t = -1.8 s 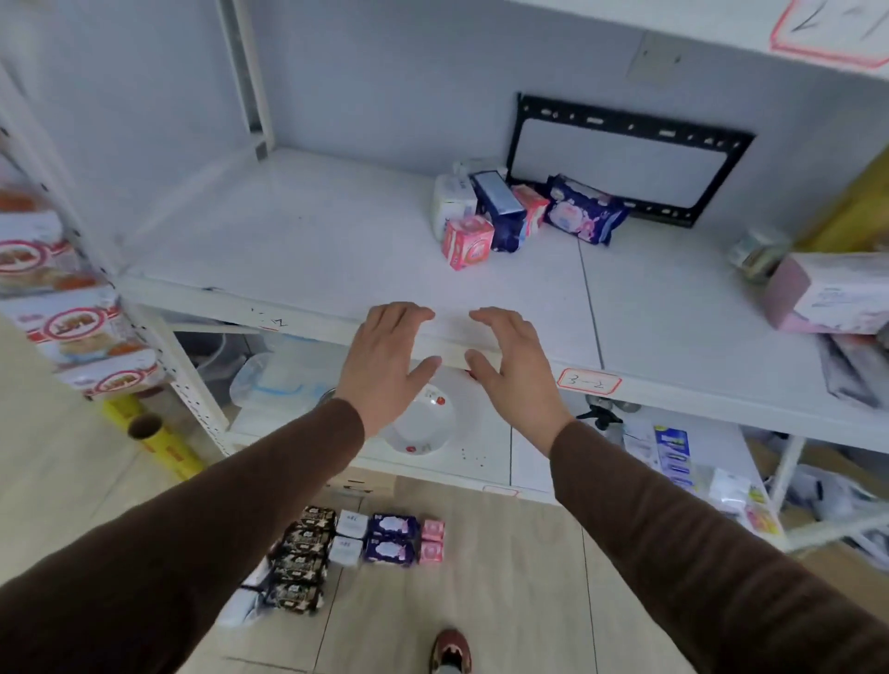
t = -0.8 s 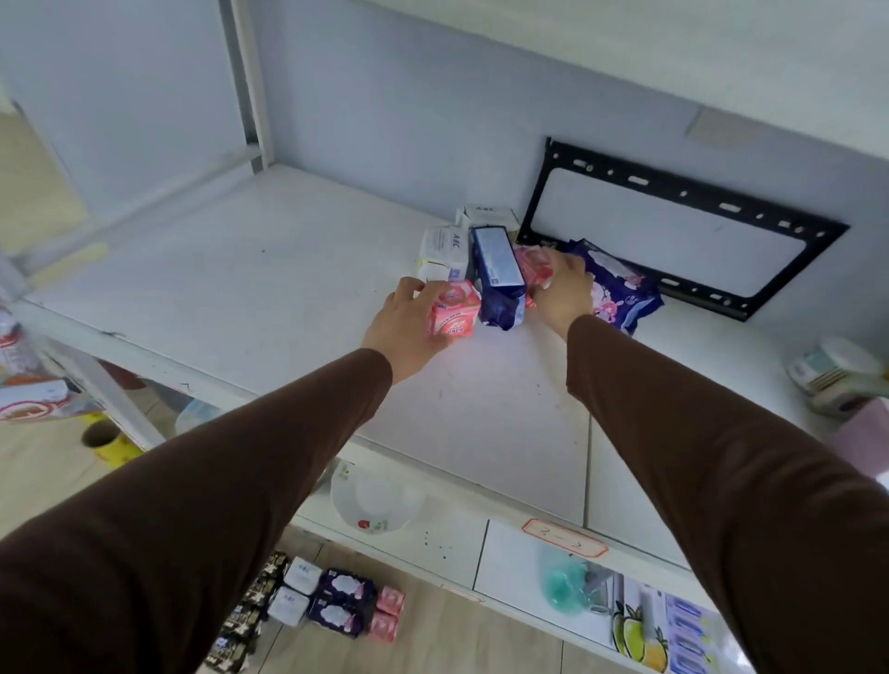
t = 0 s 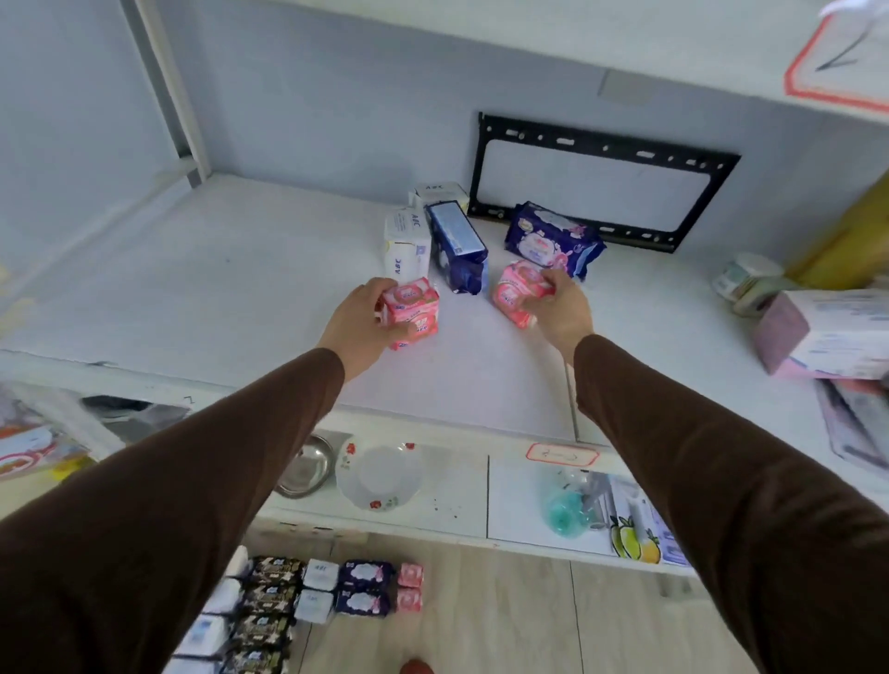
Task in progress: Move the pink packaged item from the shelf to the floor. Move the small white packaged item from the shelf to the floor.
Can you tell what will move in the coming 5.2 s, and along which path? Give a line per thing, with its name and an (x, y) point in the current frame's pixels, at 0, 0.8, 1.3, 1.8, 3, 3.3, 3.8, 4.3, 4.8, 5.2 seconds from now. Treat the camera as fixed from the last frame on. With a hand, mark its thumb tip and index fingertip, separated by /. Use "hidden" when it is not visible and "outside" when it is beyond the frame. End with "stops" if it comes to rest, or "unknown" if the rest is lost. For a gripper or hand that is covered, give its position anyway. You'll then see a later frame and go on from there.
small pink pack: (411, 311) (327, 542) outside outside (399, 661) stops
small pink pack: (521, 292) (408, 547) (419, 667) (408, 657) (401, 633) stops
left hand: (416, 331)/(398, 292) (322, 576)/(323, 513) outside outside (403, 670)/(395, 647) outside/(386, 655) outside/(358, 645) (400, 621)/(398, 566) (420, 476)/(417, 424) (389, 342)/(387, 301)
right hand: (524, 299)/(539, 276) (417, 564)/(439, 508) outside/(427, 638) (409, 668)/(419, 640) (405, 638)/(413, 618) (414, 639)/(421, 622) (405, 662)/(409, 634) (439, 620)/(441, 580) (464, 484)/(466, 444) (443, 343)/(456, 307)

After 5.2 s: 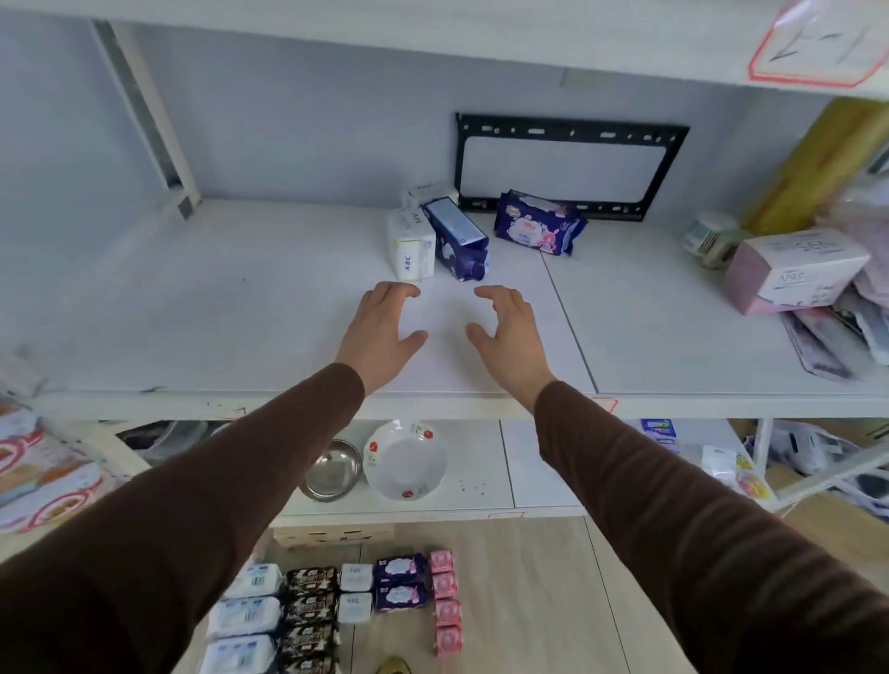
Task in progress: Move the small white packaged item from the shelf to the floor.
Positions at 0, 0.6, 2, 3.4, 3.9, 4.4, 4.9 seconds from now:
small white ABC pack: (411, 245) (410, 243) (475, 266) (474, 553) outside outside (367, 650)
small white ABC pack: (429, 195) (429, 195) (417, 234) (357, 614) outside outside outside
left hand: (422, 330)/(415, 294) (390, 231)/(387, 219) (416, 243)/(408, 215) (351, 657)/(334, 592) outside outside outside
right hand: (472, 324)/(478, 290) (407, 248)/(422, 214) (479, 274)/(482, 237) (488, 598)/(490, 530) outside/(372, 658) outside/(368, 668) (376, 672)/(379, 634)

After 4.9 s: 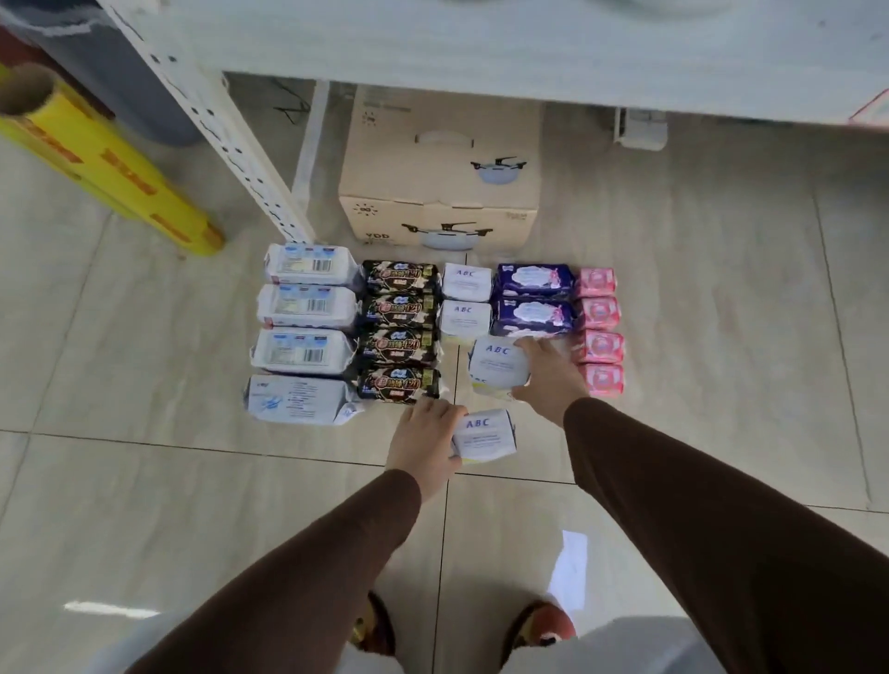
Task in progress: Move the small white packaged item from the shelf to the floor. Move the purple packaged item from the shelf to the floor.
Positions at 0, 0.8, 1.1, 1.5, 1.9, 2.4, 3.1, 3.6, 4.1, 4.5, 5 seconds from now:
small white ABC pack: (499, 364) (470, 360) stops
small white ABC pack: (483, 436) (471, 403) stops
left hand: (458, 458)/(464, 414) (451, 427)/(445, 385) (450, 425)/(446, 388) (450, 428)/(445, 382) (441, 440)/(434, 373) outside unknown
right hand: (514, 393)/(517, 347) (488, 375)/(490, 341) (480, 369)/(494, 345) (479, 365)/(495, 340) (516, 401)/(525, 367) outside unknown

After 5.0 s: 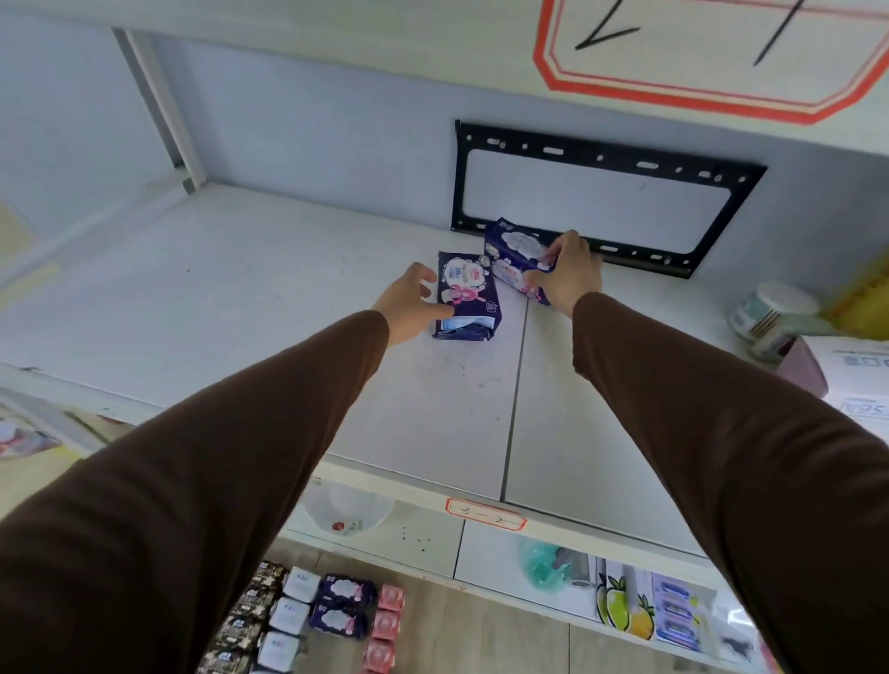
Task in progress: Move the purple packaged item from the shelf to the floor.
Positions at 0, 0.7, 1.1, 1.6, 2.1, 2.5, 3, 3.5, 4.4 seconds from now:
purple floral pack: (467, 295) (471, 302) (471, 302) (416, 307) (281, 407) (215, 603) outside outside (321, 649)
purple floral pack: (522, 257) (494, 222) (415, 245) (309, 287) (135, 402) (62, 625) outside outside outside
left hand: (452, 311)/(437, 283) (469, 252)/(437, 162) (391, 265)/(385, 223) (290, 301)/(278, 265) (92, 425)/(108, 368) (14, 657)/(47, 583) outside outside outside
right hand: (530, 275)/(552, 255) (515, 237)/(528, 203) (489, 239)/(511, 233) (413, 332)/(447, 300) (293, 434)/(322, 409) (210, 666)/(264, 588) outside outside/(328, 671) (324, 668)/(335, 639)

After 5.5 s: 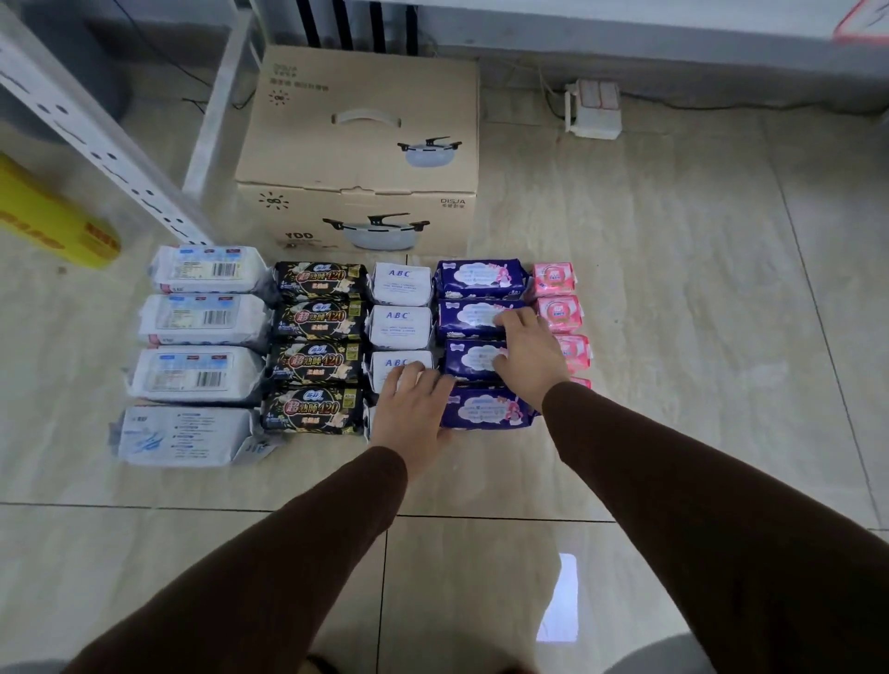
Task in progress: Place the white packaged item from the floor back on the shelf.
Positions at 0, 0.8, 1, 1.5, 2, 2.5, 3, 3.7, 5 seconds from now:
large white pack with blue print: (187, 436) (187, 436) (187, 436) (167, 437) (180, 464) (144, 478) hidden hidden hidden
large white pack with barcode: (195, 374) (195, 374) (195, 374) (188, 371) (220, 375) (129, 382) hidden hidden hidden
left hand: (455, 427)/(447, 377) (153, 429)/(169, 363) (119, 441)/(133, 381) (103, 414)/(115, 362) (166, 408)/(168, 346) (62, 433)/(53, 377) unknown
right hand: (497, 353)/(501, 316) (248, 376)/(240, 356) (225, 415)/(214, 379) (180, 455)/(188, 394) (220, 484)/(215, 439) (181, 514)/(183, 445) unknown

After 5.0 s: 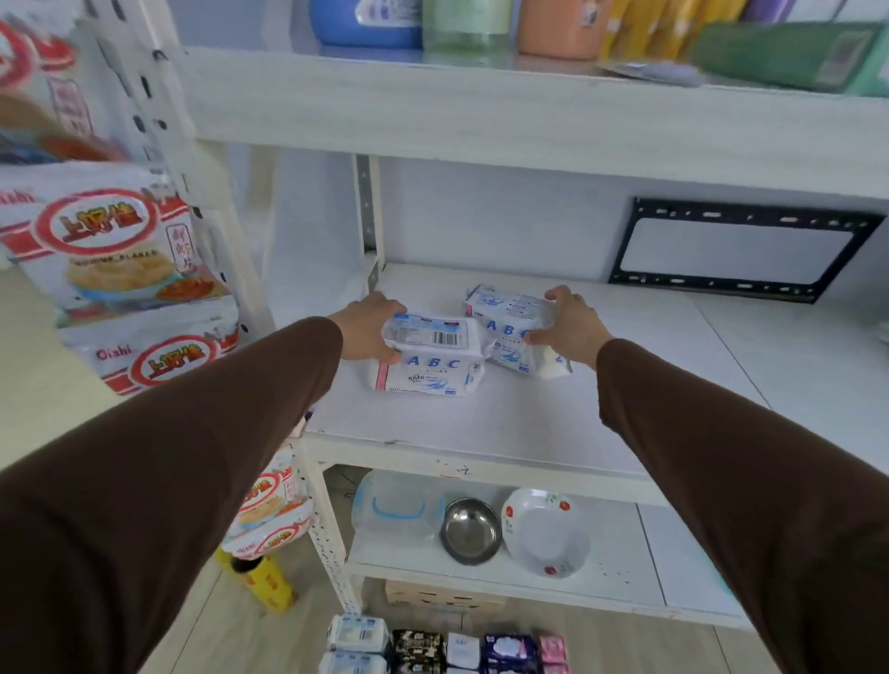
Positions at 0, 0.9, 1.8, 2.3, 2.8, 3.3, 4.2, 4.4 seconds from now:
large white pack with blue print: (515, 331) (432, 257) (443, 259) (414, 302) hidden hidden hidden hidden
large white pack with barcode: (432, 352) (437, 301) (444, 300) (411, 341) hidden hidden hidden hidden
large white pack with barcode: (353, 666) (353, 666) (353, 666) (353, 666) (353, 666) (353, 666) (344, 672) outside
left hand: (400, 362)/(404, 318) (406, 307)/(411, 269) (412, 334)/(400, 274) (370, 449)/(369, 386) outside/(325, 625) outside/(314, 665) (337, 646)/(340, 614) (343, 650)/(344, 615)
right hand: (525, 339)/(546, 302) (467, 258)/(451, 259) (473, 293)/(464, 271) (439, 428)/(439, 384) (394, 657)/(390, 614) outside/(380, 669) outside/(368, 658) outside/(365, 671)

